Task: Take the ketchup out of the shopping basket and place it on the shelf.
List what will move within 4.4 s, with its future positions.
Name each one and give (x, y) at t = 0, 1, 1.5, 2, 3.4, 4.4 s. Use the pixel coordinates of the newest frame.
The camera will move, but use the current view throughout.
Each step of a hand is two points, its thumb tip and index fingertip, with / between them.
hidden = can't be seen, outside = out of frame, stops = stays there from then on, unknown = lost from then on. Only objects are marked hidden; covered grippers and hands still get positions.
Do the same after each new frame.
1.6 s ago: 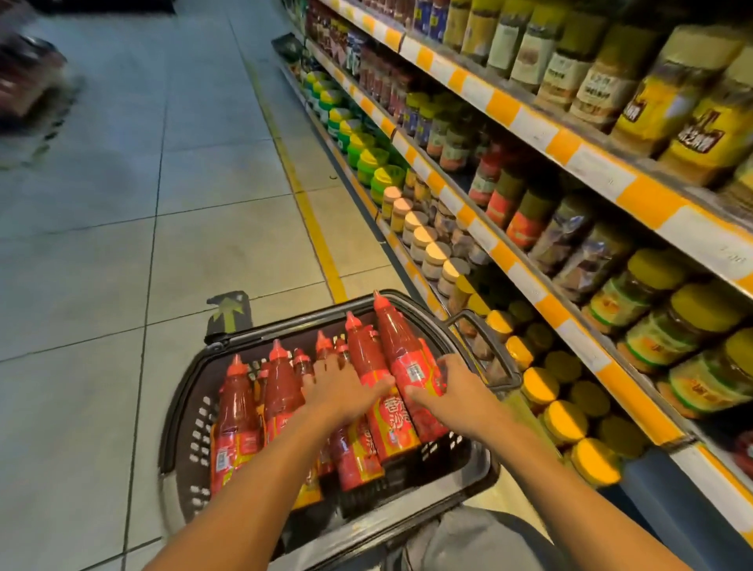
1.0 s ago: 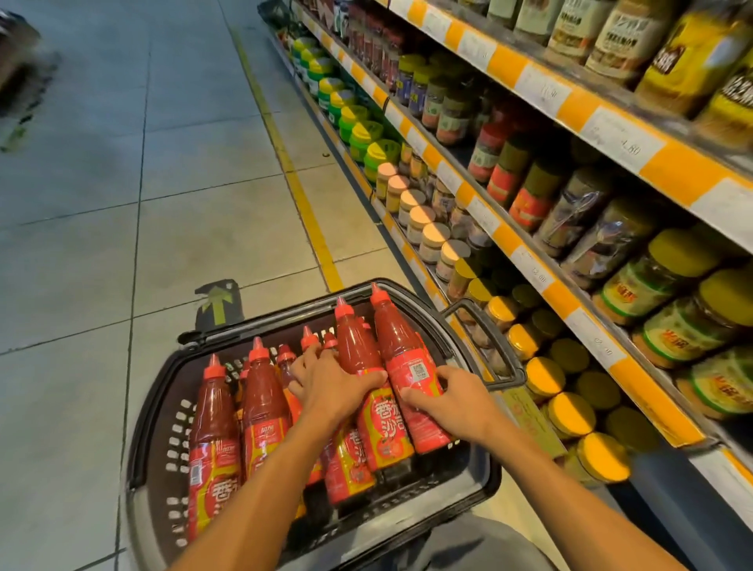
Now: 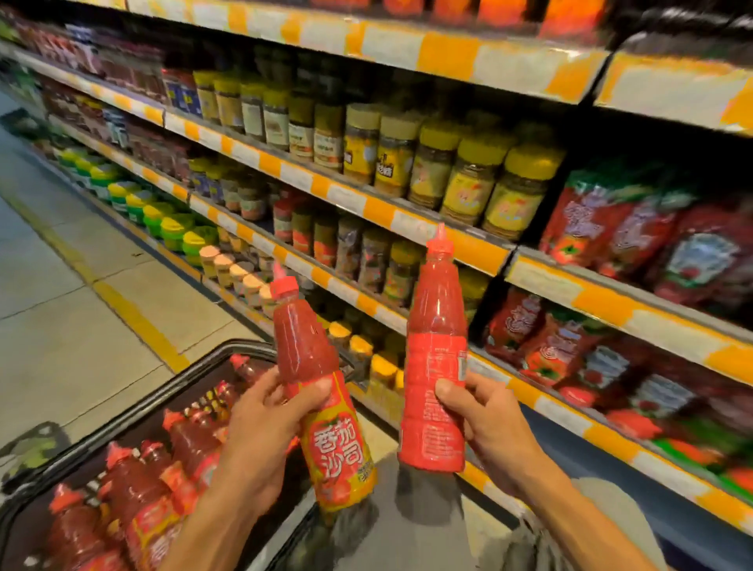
tall ketchup bottle with red and yellow label: (318, 394) outside outside outside outside outside
tall ketchup bottle with red and yellow label: (435, 356) outside outside outside outside outside
left hand: (338, 401)/(316, 365) outside outside outside outside outside
right hand: (429, 388)/(420, 377) outside outside outside outside outside

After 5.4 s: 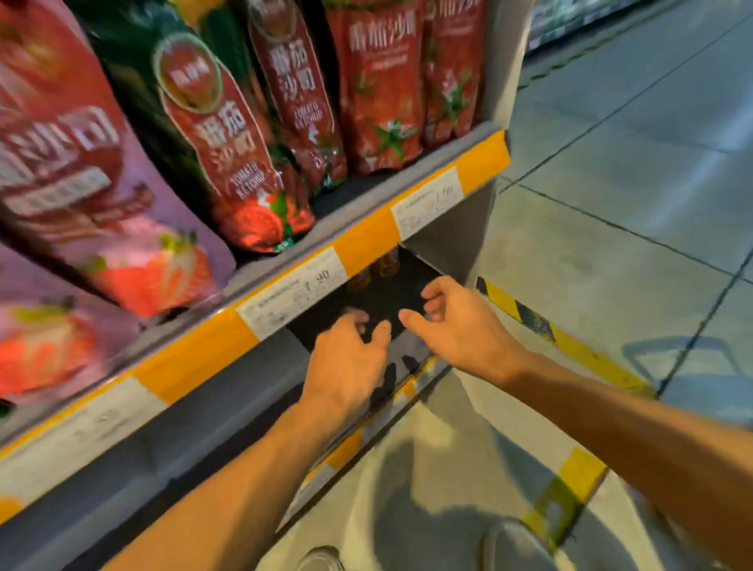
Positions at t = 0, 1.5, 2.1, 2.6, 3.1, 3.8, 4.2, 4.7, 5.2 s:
tall ketchup bottle with red and yellow label: hidden hidden hidden hidden hidden hidden hidden (472, 349) (438, 342)
tall ketchup bottle with red and yellow label: hidden hidden hidden hidden hidden hidden hidden (644, 255) (515, 334)

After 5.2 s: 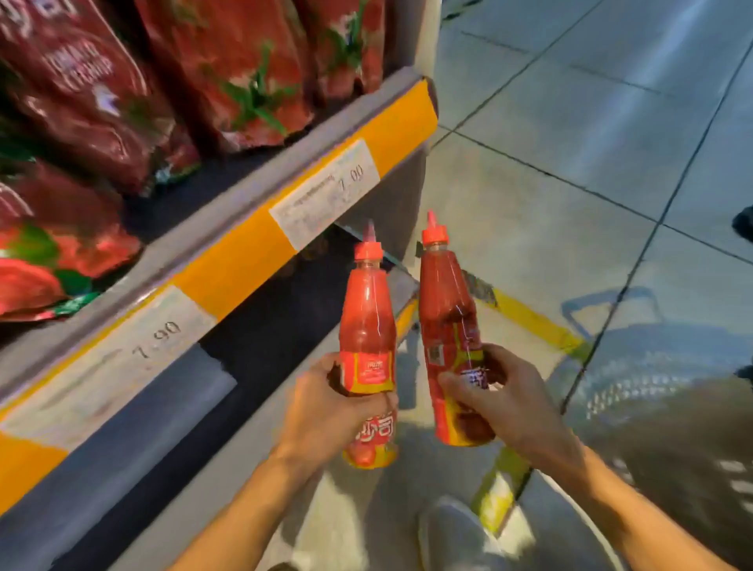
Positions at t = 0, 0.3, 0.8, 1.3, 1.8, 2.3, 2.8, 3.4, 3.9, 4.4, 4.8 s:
tall ketchup bottle with red and yellow label: (368, 353) (325, 308) (286, 259) (292, 258) (294, 247) (289, 236) (296, 271) hidden hidden hidden hidden
tall ketchup bottle with red and yellow label: (452, 341) (394, 295) (353, 240) (345, 229) (338, 222) (333, 216) (328, 249) hidden hidden hidden hidden
left hand: (399, 407)/(371, 368) (358, 341)/(332, 324) (330, 292)/(281, 270) (326, 313)/(284, 283) (321, 299)/(282, 278) (316, 286)/(277, 267) (319, 303)/(298, 302) unknown
right hand: (443, 382)/(451, 355) (388, 329)/(396, 313) (341, 280)/(359, 252) (336, 284)/(356, 240) (338, 280)/(352, 245) (331, 270)/(347, 236) (338, 297)/(355, 281) unknown

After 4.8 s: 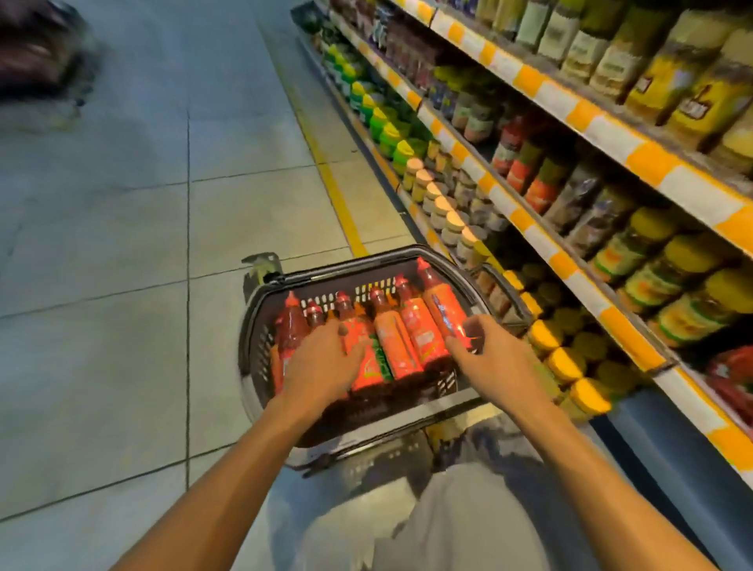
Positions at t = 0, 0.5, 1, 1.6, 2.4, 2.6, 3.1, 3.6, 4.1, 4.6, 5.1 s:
tall ketchup bottle with red and yellow label: (292, 339) (292, 339) (318, 340) (351, 336) (379, 335) (405, 323) (650, 338) outside hidden outside outside
ketchup bottle with orange label: (444, 306) (444, 306) (441, 306) (441, 309) (465, 306) (497, 308) outside outside hidden outside outside
left hand: (361, 338)/(348, 333) (323, 357)/(292, 348) (340, 339)/(297, 323) (368, 332)/(337, 324) (398, 335)/(364, 320) (427, 323)/(385, 300) (686, 370)/(645, 316) outside unknown
right hand: (445, 335)/(459, 326) (415, 322)/(434, 303) (433, 307)/(457, 293) (433, 316)/(458, 308) (451, 314)/(469, 305) (480, 316)/(507, 304) outside unknown

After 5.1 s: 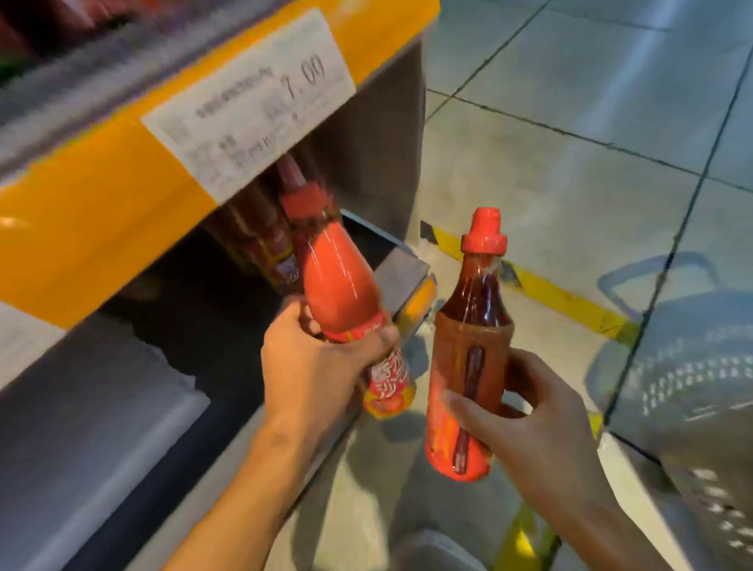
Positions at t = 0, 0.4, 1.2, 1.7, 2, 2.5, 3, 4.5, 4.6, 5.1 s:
tall ketchup bottle with red and yellow label: (347, 294) (335, 247) (340, 206) (346, 194) (356, 225) stops
ketchup bottle with orange label: (469, 353) (469, 350) (449, 324) (431, 317) (339, 346) (211, 344) (163, 294) (141, 240) (139, 243) (170, 298)
left hand: (395, 342)/(349, 306) (388, 280)/(329, 241) (374, 256)/(297, 208) (373, 262)/(319, 226) (226, 371)/(197, 342) (198, 416)/(137, 374) (198, 414)/(136, 368) (197, 418)/(136, 371) (196, 418)/(138, 370) (188, 421)/(135, 373)
right hand: (445, 410)/(468, 366) (445, 397)/(469, 355) (423, 369)/(453, 324) (411, 370)/(442, 316) (335, 402)/(365, 345) (211, 386)/(257, 323) (174, 336)/(211, 282) (191, 320)/(188, 292) (188, 321)/(187, 293) (239, 375)/(245, 335)

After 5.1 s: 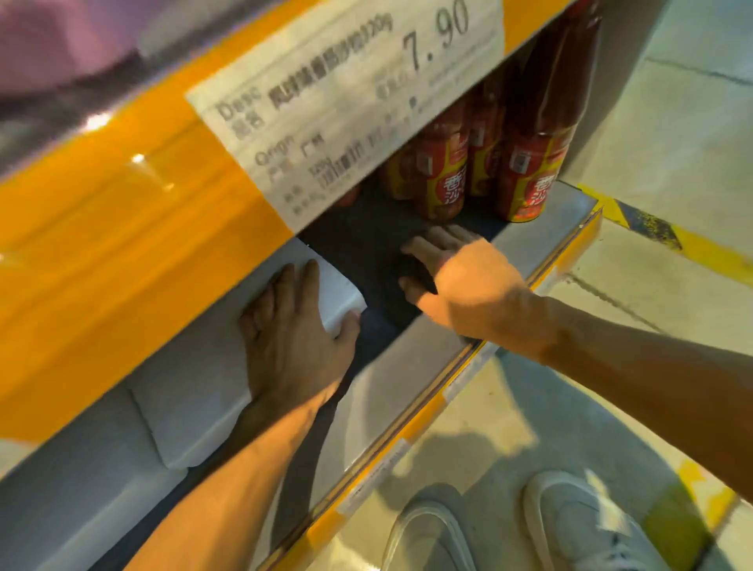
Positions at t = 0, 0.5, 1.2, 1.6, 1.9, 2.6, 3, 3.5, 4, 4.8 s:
left hand: (351, 317)/(307, 266) outside/(170, 466) unknown
right hand: (402, 280)/(404, 245) (472, 481)/(463, 361) unknown

